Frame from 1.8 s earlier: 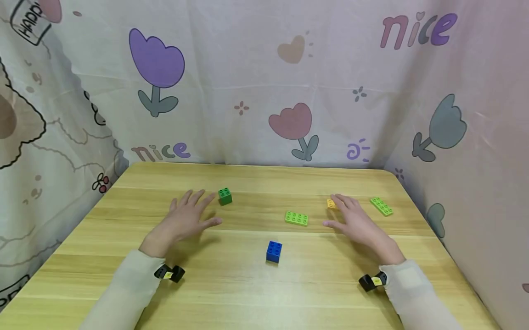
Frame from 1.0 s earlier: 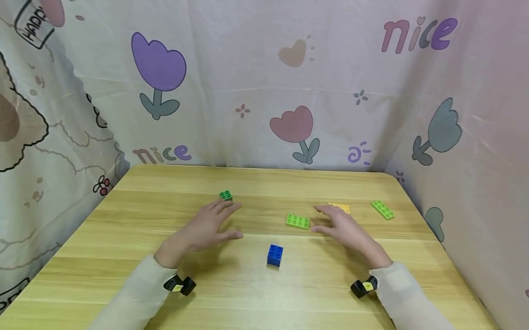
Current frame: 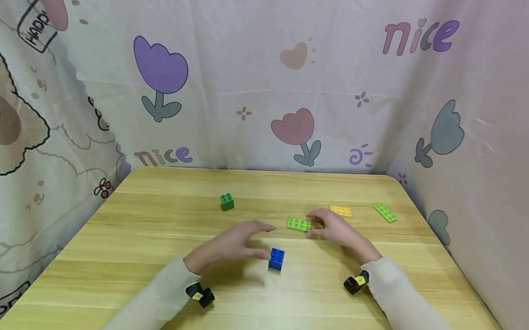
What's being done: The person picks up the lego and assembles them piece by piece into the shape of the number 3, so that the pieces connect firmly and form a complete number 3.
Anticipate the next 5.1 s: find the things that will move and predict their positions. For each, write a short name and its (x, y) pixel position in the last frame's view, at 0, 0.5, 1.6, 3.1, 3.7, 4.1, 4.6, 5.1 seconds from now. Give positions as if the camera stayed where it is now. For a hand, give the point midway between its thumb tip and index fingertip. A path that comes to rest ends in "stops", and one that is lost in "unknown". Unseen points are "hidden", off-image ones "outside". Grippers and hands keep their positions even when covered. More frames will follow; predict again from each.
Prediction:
blue square lego brick: (276, 259) (276, 259) (278, 259) (277, 229) (283, 229) (286, 233) (288, 237) (289, 238)
lime green flat lego plate: (299, 225) (299, 224) (292, 232) (283, 244) stops
left hand: (267, 244) (276, 257) (275, 260) (274, 229) (281, 229) (285, 234) (287, 239) (288, 240)
right hand: (302, 227) (302, 229) (295, 237) (287, 247) stops

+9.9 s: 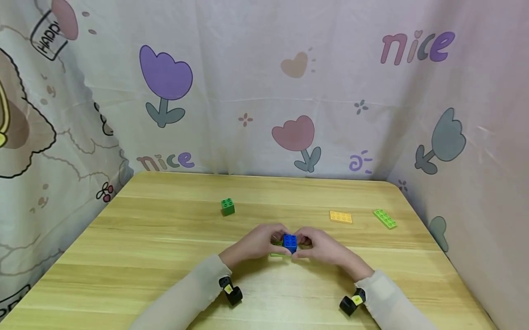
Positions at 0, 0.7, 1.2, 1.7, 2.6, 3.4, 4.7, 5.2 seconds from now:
yellow flat lego plate: (341, 216) (341, 216) (341, 216) (341, 216) (339, 216) (337, 217) (315, 216) (303, 222)
right hand: (287, 252) (301, 233) (321, 217) (334, 213) (339, 218) (338, 220) (316, 221) (303, 228)

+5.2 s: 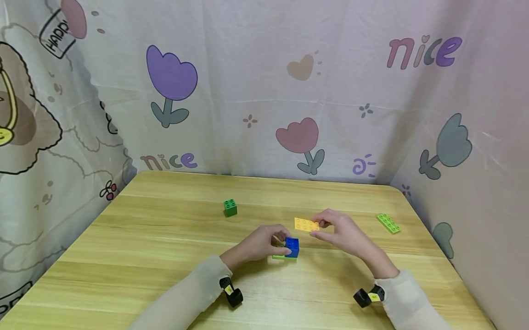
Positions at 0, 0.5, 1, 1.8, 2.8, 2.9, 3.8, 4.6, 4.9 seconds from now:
yellow flat lego plate: (307, 225) (296, 235) (289, 240) stops
right hand: (306, 230) (296, 240) (289, 245) stops

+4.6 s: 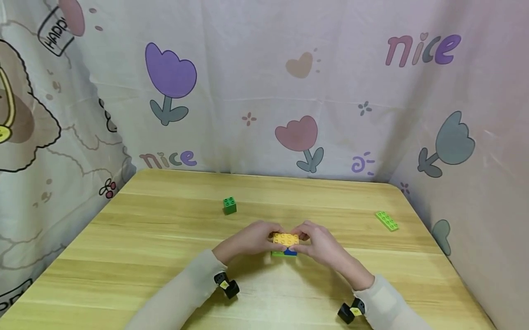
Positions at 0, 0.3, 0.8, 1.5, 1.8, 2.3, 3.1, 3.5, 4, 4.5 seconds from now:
left hand: (282, 247) (282, 248) (282, 248) (270, 227) (260, 216) (242, 204) (229, 201) stops

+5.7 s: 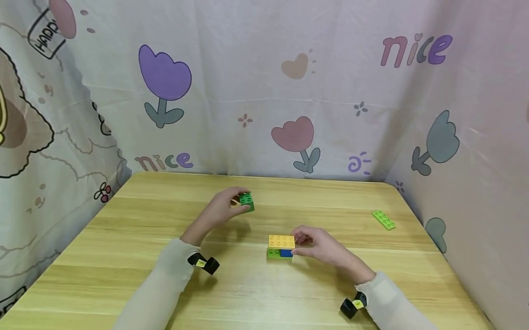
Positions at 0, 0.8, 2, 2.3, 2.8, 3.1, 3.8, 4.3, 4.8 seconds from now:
dark green square lego brick: (247, 202) (265, 211) (284, 229) (285, 232) (288, 236) stops
left hand: (244, 201) (263, 211) (282, 231) (284, 234) (286, 239) stops

